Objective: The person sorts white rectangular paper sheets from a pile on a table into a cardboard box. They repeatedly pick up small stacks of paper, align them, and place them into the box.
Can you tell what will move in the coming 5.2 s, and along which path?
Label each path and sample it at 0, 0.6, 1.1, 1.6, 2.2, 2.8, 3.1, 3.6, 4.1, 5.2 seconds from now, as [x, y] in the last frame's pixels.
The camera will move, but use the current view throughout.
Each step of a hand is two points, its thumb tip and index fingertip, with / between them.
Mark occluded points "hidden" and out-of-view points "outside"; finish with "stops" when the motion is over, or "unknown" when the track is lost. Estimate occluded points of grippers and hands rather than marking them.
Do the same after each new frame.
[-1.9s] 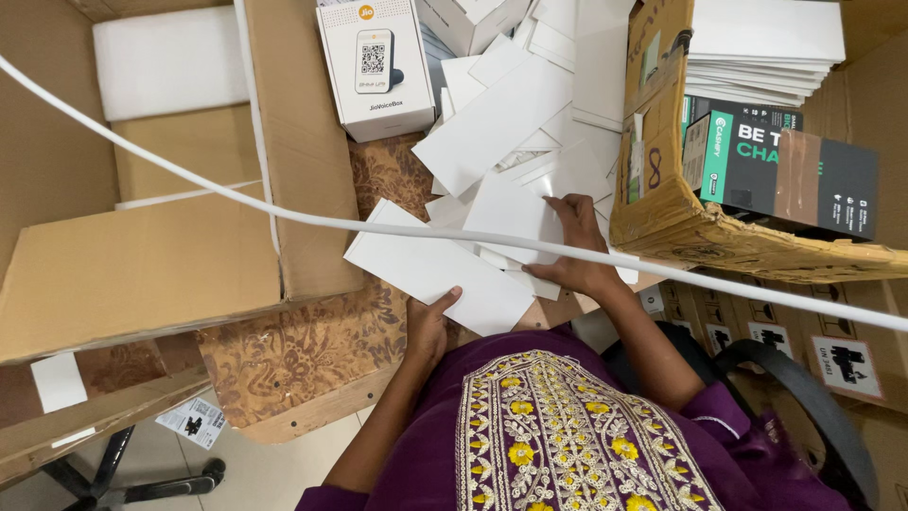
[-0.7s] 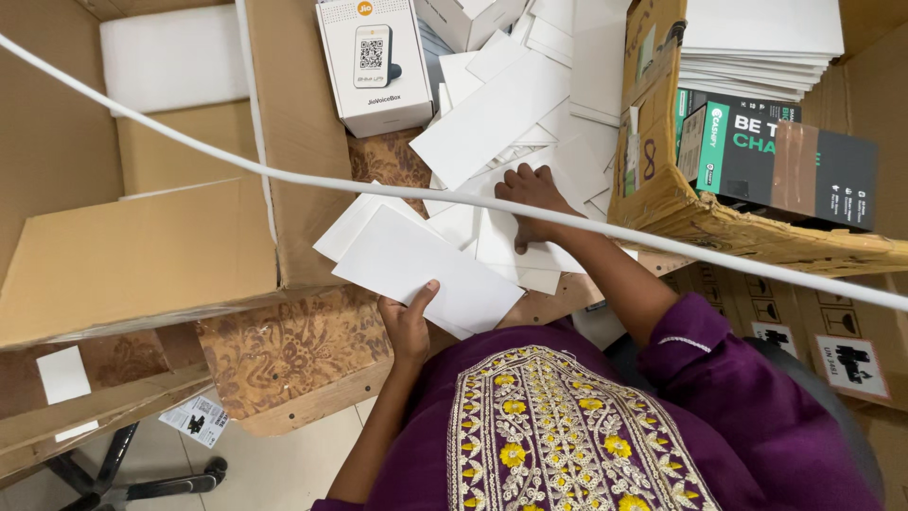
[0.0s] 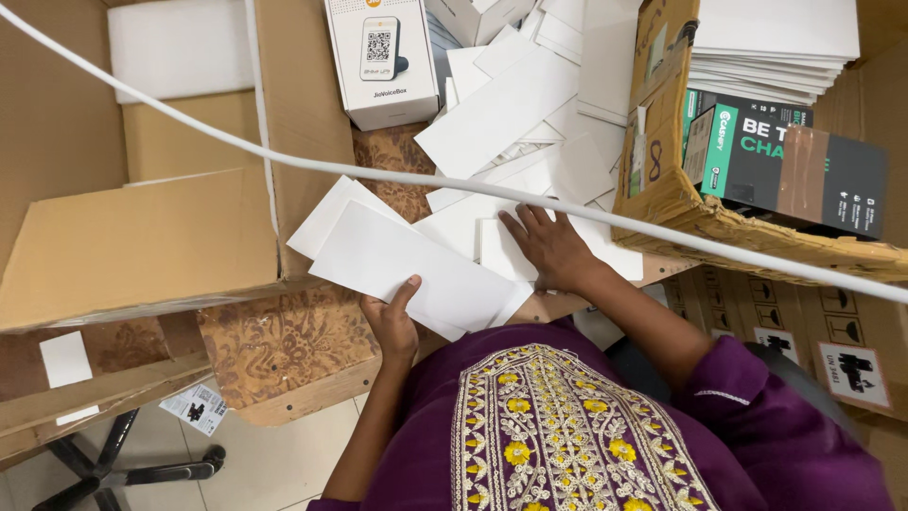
stack of white paper sheets: [411, 264] [405, 267] [402, 254] [409, 192] [496, 177] [545, 179] [735, 56] outside outside [788, 9]
small bunch of white paper sheets: [559, 250] [543, 240] [602, 127] [554, 213] [501, 200] [546, 182] [741, 50] outside outside hidden
left hand: [416, 276]/[407, 267] [410, 285]/[401, 279] [411, 262]/[393, 250] [443, 214]/[439, 208] [510, 227]/[491, 199] [523, 250]/[489, 213] [574, 148]/[561, 120] outside [722, 81]/[715, 50] [498, 220]/[493, 191]
right hand: [541, 295]/[504, 212] [527, 256]/[512, 211] [581, 114]/[625, 71] [567, 168]/[570, 174] [511, 193]/[521, 171] [564, 169]/[558, 160] [817, 44]/[791, 45] [895, 4]/[892, 1] [797, 49]/[789, 45] [558, 222]/[551, 163]

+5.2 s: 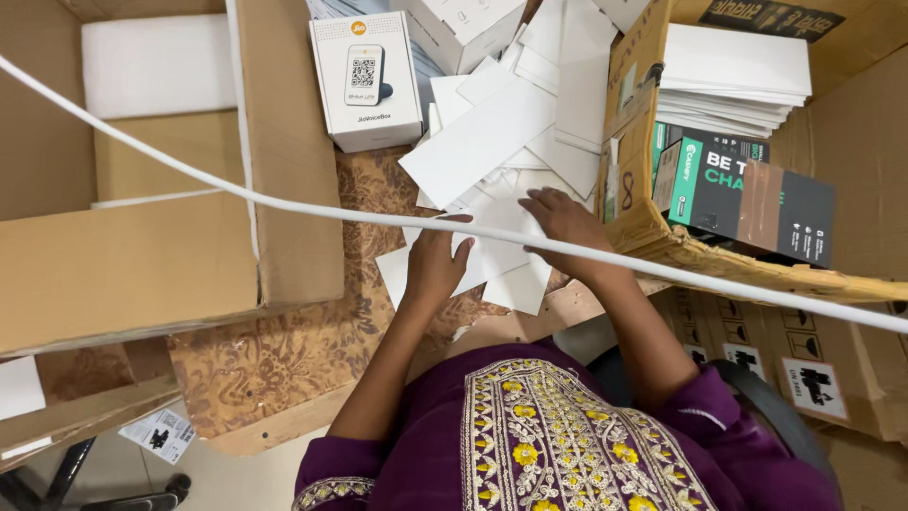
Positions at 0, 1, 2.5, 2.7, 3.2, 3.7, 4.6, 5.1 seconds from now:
stack of white paper sheets: [468, 248] [449, 233] [430, 237] [471, 286] [419, 242] [407, 263] [418, 257] [409, 256]
left hand: [472, 244]/[467, 216] [474, 293]/[454, 260] [442, 277]/[427, 258] [449, 282]/[444, 263] [431, 269]/[421, 253] [410, 271]/[395, 249] [418, 270]/[407, 249] [405, 262]/[400, 250]
right hand: [529, 248]/[523, 192] [518, 246]/[523, 238] [468, 272]/[480, 243] [459, 282]/[460, 254] [487, 235]/[460, 205] [489, 175]/[472, 147] [545, 172]/[560, 148] [439, 293]/[444, 272]

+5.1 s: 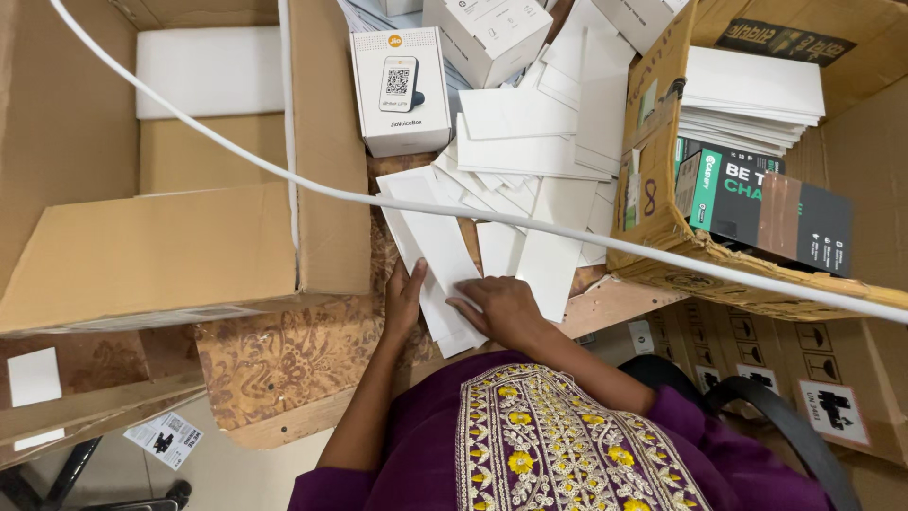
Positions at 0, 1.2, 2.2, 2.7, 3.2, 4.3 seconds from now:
left hand: [428, 266]/[423, 254] [438, 265]/[426, 256] [428, 257]/[421, 252] [412, 253]/[421, 253] [432, 257]/[423, 253] [424, 263]/[421, 264]
right hand: [462, 295]/[467, 276] [498, 211]/[517, 161] [511, 187]/[509, 129] [513, 246]/[513, 223] [494, 196]/[507, 154] [527, 226]/[557, 215]

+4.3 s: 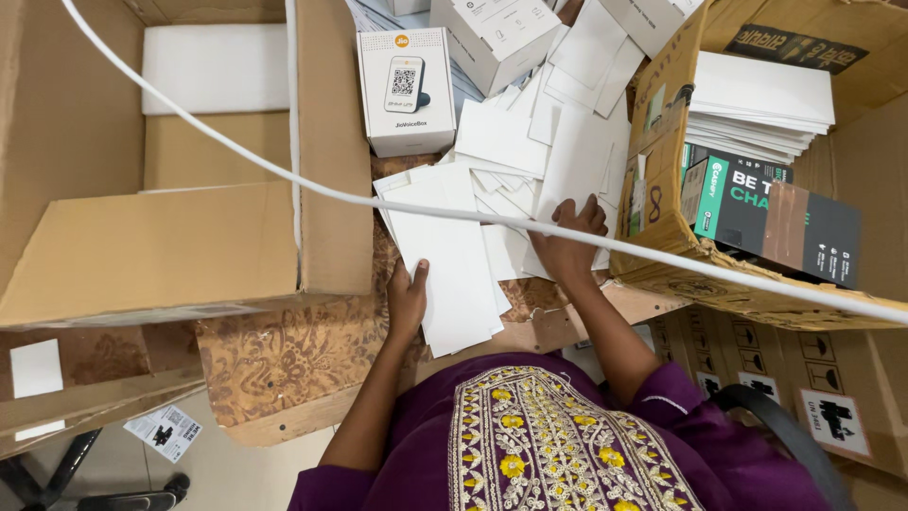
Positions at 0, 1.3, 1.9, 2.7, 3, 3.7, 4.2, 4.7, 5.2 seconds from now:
stack of white paper sheets: [441, 258] [447, 253] [476, 233] [495, 270] [489, 263] [477, 261] [467, 208] [760, 123] [868, 61]
left hand: [426, 261]/[423, 263] [404, 253]/[411, 248] [464, 279]/[449, 242] [490, 285]/[464, 244] [480, 265]/[466, 237] [463, 280]/[427, 249] [462, 277]/[435, 250] [666, 171]/[679, 108] [821, 96]/[823, 18]
right hand: [530, 226]/[561, 215] [466, 277]/[493, 243] [496, 261]/[516, 223] [500, 283]/[526, 234] [518, 249]/[507, 223] [479, 278]/[493, 240] [480, 275]/[486, 250] [788, 149]/[786, 139] [899, 79]/[896, 70]

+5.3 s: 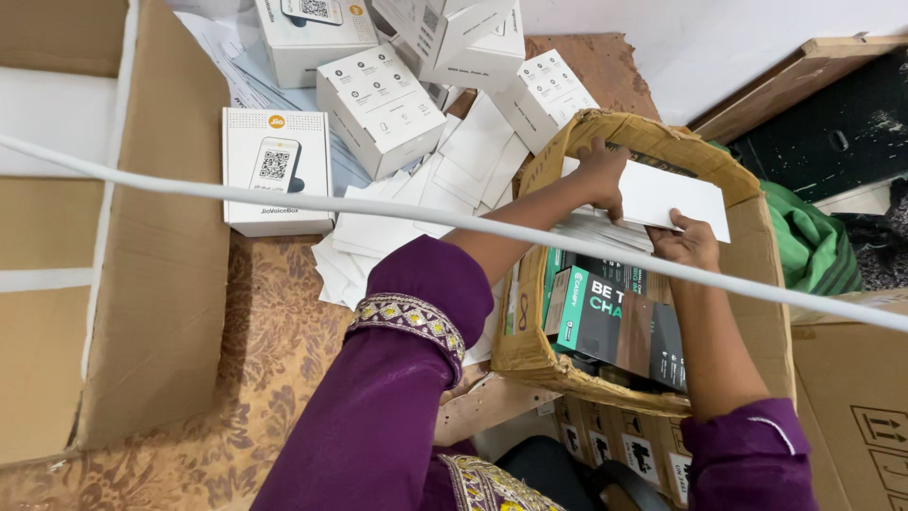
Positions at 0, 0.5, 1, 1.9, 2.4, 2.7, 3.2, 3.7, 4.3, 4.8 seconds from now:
stack of white paper sheets: [653, 197] [634, 191] [628, 185] [631, 187] [609, 207] stops
stack of white paper sheets: hidden hidden hidden hidden hidden [386, 243] [391, 248] [362, 329] [336, 355] [298, 358]
left hand: [616, 221]/[619, 161] [616, 176]/[586, 182] [592, 168]/[576, 187] [592, 157]/[585, 176] [445, 265]/[469, 266] [333, 311]/[347, 304] [318, 335]/[329, 322] [313, 343]/[320, 329] [293, 365]/[303, 332] [294, 360]/[285, 336]
right hand: [675, 210]/[673, 205] [647, 213]/[634, 222] [650, 210]/[637, 220] [638, 208]/[627, 210] [573, 257]/[589, 218] [412, 303]/[416, 264] [412, 291]/[414, 260] [377, 372]/[395, 320] [336, 394]/[377, 345] [361, 383]/[388, 340]

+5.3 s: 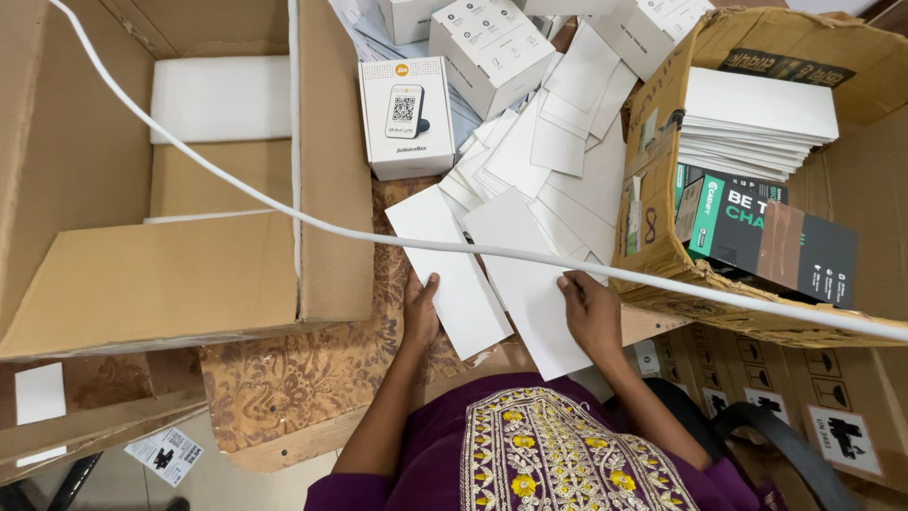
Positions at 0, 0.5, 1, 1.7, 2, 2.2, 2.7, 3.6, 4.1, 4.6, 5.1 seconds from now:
stack of white paper sheets: [448, 273] [462, 275] [463, 279] [456, 285] [458, 284] [460, 283] [463, 285] [463, 291] stops
white rectangular paper sheet: hidden hidden hidden hidden hidden hidden hidden [528, 160] [530, 194] [553, 216] [531, 235]
left hand: [438, 275]/[432, 255] [457, 276]/[440, 251] [452, 275]/[440, 253] [445, 277]/[436, 257] [452, 277]/[435, 256] [453, 279]/[439, 258] [443, 272]/[442, 258] [445, 277]/[439, 259] [437, 273]/[435, 256] stops
right hand: [564, 283]/[565, 284] [516, 213]/[526, 182] [525, 236]/[525, 205] [515, 284]/[544, 259] [483, 339]/[498, 307] [527, 242]/[560, 201] [530, 257]/[562, 224] [501, 223]/[521, 182] [534, 271]/[524, 249] [550, 279]/[560, 257] [505, 299]/[538, 256]

